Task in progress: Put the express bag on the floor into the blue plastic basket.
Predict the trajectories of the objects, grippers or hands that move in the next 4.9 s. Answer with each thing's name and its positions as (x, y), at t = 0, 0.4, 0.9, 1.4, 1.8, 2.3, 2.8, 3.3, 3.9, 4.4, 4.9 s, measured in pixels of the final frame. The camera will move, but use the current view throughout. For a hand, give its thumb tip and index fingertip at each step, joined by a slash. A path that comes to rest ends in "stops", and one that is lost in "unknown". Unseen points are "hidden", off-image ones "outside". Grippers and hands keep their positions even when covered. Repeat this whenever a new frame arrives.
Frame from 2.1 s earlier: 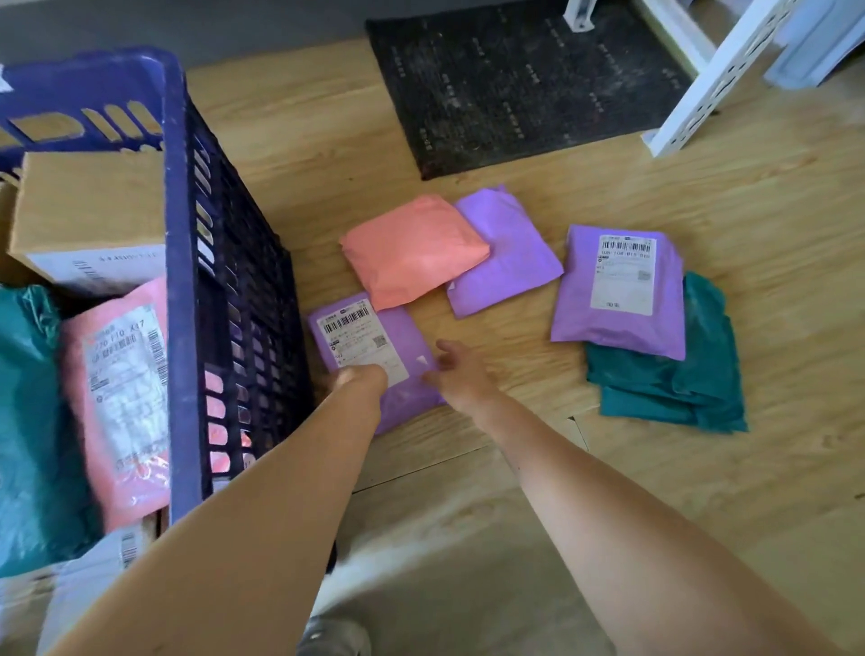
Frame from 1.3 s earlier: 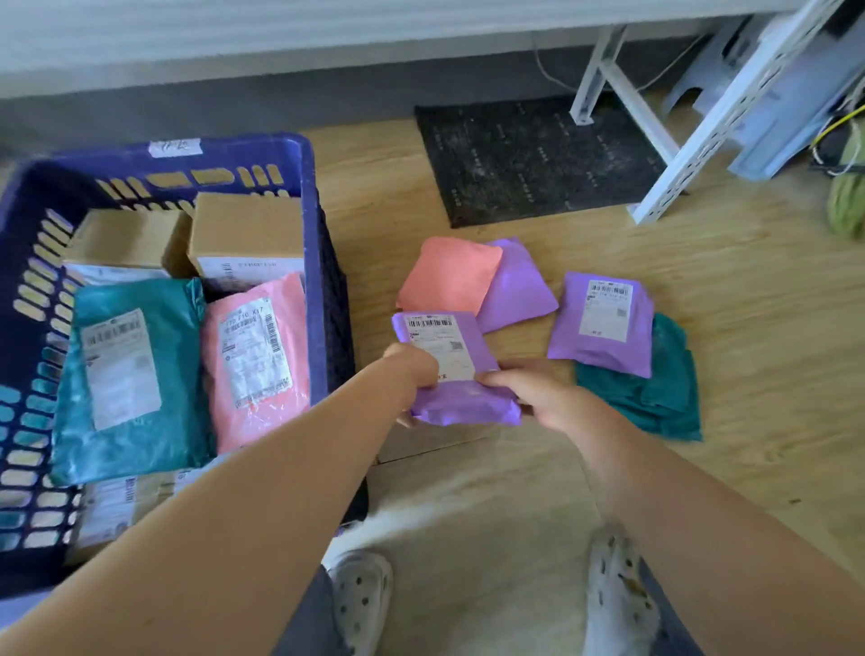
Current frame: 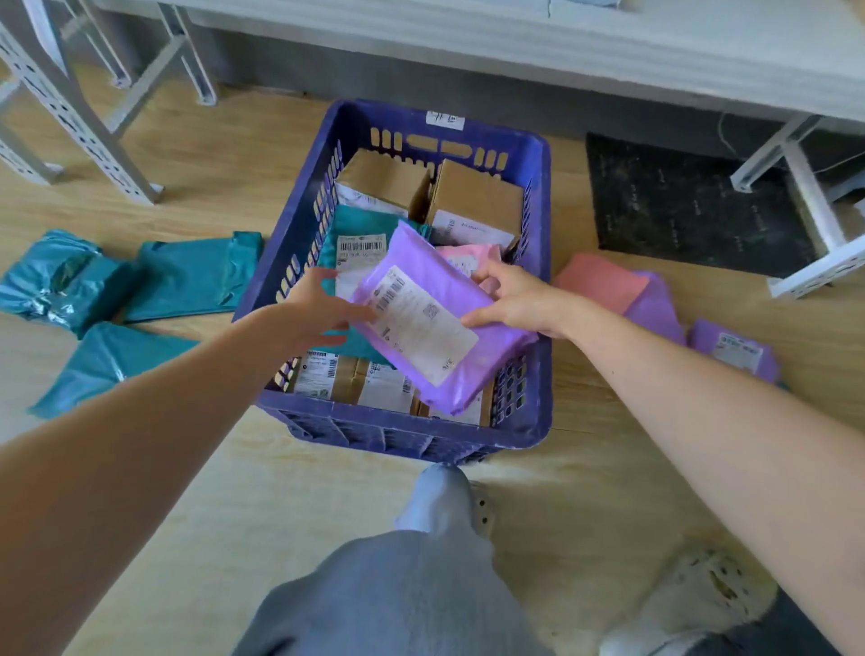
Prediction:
purple mailer bag: (430, 322) (431, 386) (430, 393) (439, 387) stops
coral pink mailer bag: (599, 283) (599, 283) (599, 283) (599, 283) (599, 283) (611, 291) (605, 294) (649, 258) (633, 177) (431, 258) (351, 336)
left hand: (379, 313)/(347, 277) (378, 350)/(392, 323) (375, 353)/(397, 344) (468, 234)/(477, 211) (605, 244)/(618, 218) (596, 295)/(595, 278) (599, 300)/(599, 295) (660, 254)/(639, 266) (579, 170)/(592, 184) (369, 240)/(382, 248) (308, 335)/(318, 274)
right hand: (456, 323)/(464, 285) (451, 364)/(437, 342) (472, 356)/(454, 345) (519, 267)/(512, 234) (649, 272)/(659, 233) (613, 316)/(627, 304) (602, 320)/(603, 315) (637, 268)/(634, 267) (650, 207)/(692, 159) (448, 286)/(493, 250) (386, 370)/(406, 339)

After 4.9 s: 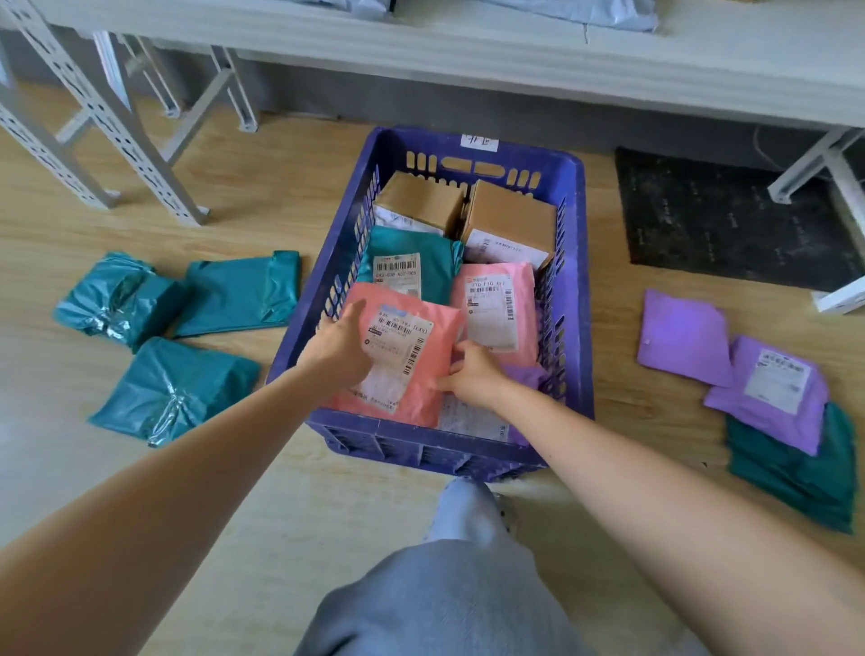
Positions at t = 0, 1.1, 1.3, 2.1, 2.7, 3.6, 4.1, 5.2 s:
purple mailer bag: (770, 391) (770, 391) (770, 391) (775, 389) (760, 387) (778, 271) (565, 204) (502, 299)
left hand: (351, 353)/(360, 294) (504, 295)/(519, 246) (623, 292)/(645, 241) (770, 387)/(787, 359) (744, 427)/(772, 416) (772, 296)/(743, 285) (549, 221)/(512, 199) (480, 328)/(481, 285)
right hand: (425, 387)/(443, 356) (575, 322)/(574, 264) (689, 322)/(699, 260) (830, 418)/(841, 402) (801, 432)/(817, 438) (859, 313)/outside (583, 247)/(604, 210) (492, 336)/(502, 285)

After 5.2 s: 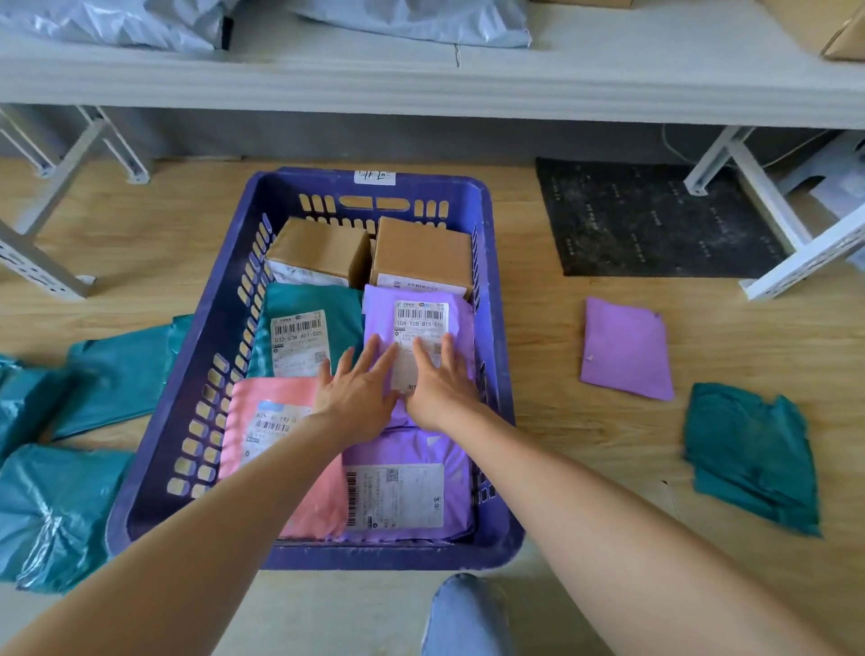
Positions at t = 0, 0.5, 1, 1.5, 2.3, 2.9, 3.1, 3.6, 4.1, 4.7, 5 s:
small teal mailer bag: (747, 444) (747, 444) (747, 444) (745, 436) (732, 420) (670, 316) (655, 285) (456, 220) (343, 309) (331, 333) (330, 339)
left hand: (398, 386)/(394, 336) (465, 304)/(472, 254) (721, 364)/(742, 322) (721, 446)/(732, 428) (726, 446)/(734, 438) (744, 264)/(707, 285) (701, 279)/(669, 253) (405, 253)/(395, 193) (304, 347)/(250, 308) (306, 347)/(298, 309) (316, 361)/(299, 322)
right hand: (412, 394)/(418, 332) (504, 308)/(509, 256) (773, 388)/(780, 350) (802, 472)/(819, 459) (780, 438)/(792, 444) (778, 389)/(782, 367) (781, 370)/(785, 344) (544, 299)/(578, 238) (367, 357)/(384, 319) (333, 347)/(339, 303) (339, 364)/(347, 320)

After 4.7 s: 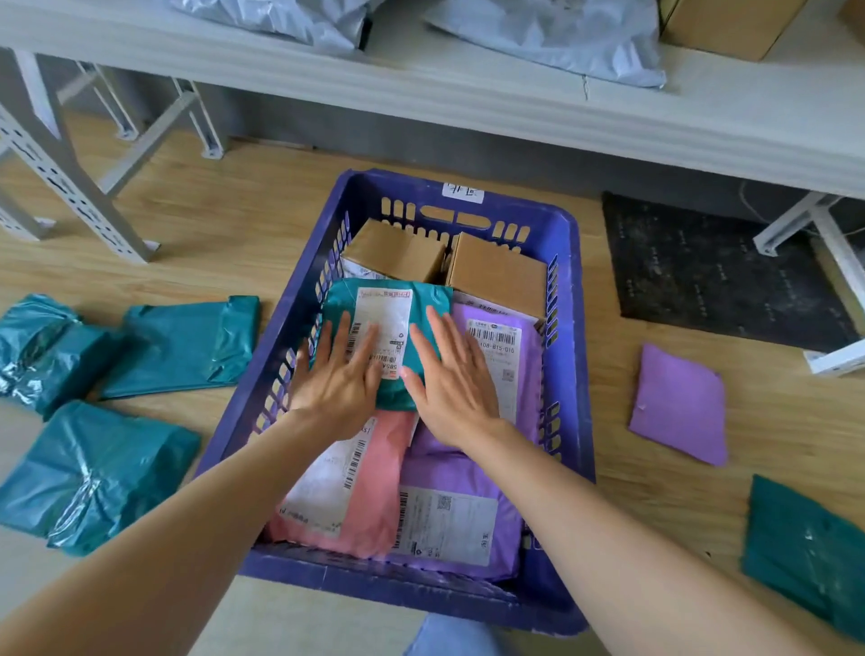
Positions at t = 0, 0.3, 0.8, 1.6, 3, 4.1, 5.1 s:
flat teal mailer bag: (808, 552) (808, 552) (808, 552) (808, 552) (811, 490) (499, 312) (389, 418)
left hand: (376, 355)/(372, 314) (381, 370)/(369, 327) (442, 329)/(427, 280) (819, 513)/(821, 472) (782, 487)/(792, 473) (432, 347)/(432, 327) (377, 423)/(371, 366)
right hand: (406, 361)/(416, 316) (403, 377)/(416, 333) (475, 349)/(482, 312) (861, 533)/outside outside (587, 364)/(632, 309) (405, 442)/(417, 377)

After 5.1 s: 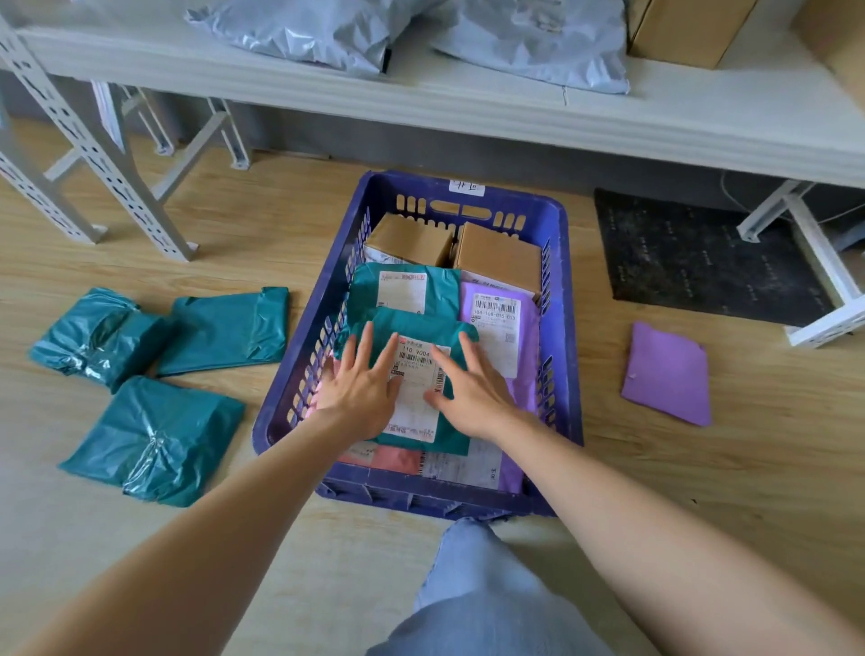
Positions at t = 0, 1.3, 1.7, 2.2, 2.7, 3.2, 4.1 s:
small purple mailer bag: (668, 372) (668, 372) (668, 372) (669, 375) (712, 363) (727, 296) (507, 276)
left hand: (402, 372)/(396, 327) (650, 344)/(655, 302) (654, 387)/(653, 363) (637, 411)/(650, 391) (688, 377)/(697, 354) (703, 285)/(706, 295) (472, 309)/(464, 283)
right hand: (425, 387)/(433, 336) (665, 339)/(686, 311) (692, 390)/(710, 376) (690, 405)/(694, 410) (719, 367)/(715, 365) (762, 323)/(751, 328) (571, 271)/(602, 231)

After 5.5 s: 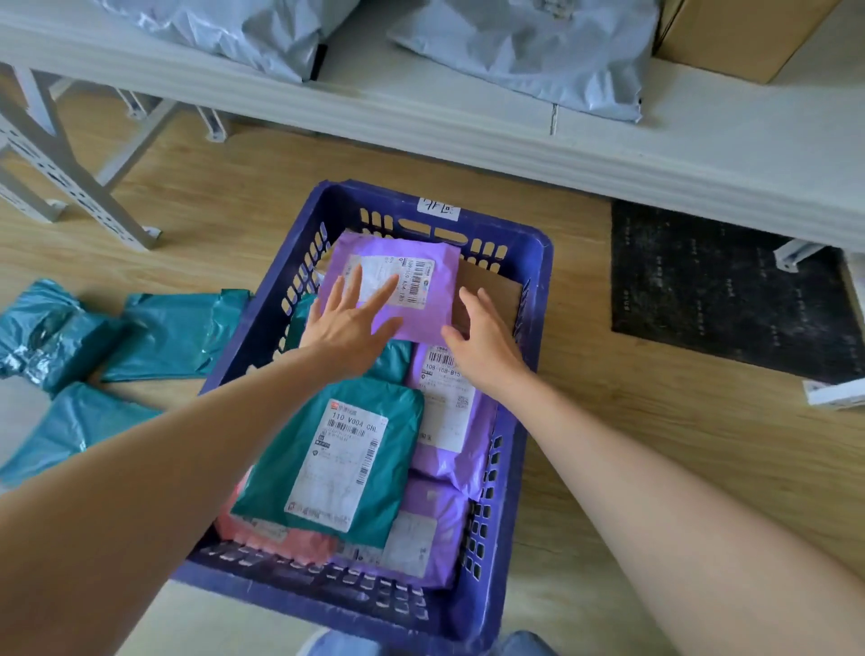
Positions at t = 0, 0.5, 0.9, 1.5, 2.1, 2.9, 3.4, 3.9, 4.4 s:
large taped teal mailer bag: (74, 430) (74, 430) (74, 430) (74, 430) (74, 430) (74, 430) (92, 452) outside outside
left hand: (400, 316)/(396, 271) (160, 300)/(174, 235) unknown
right hand: (445, 322)/(464, 282) (407, 258)/(472, 247) unknown

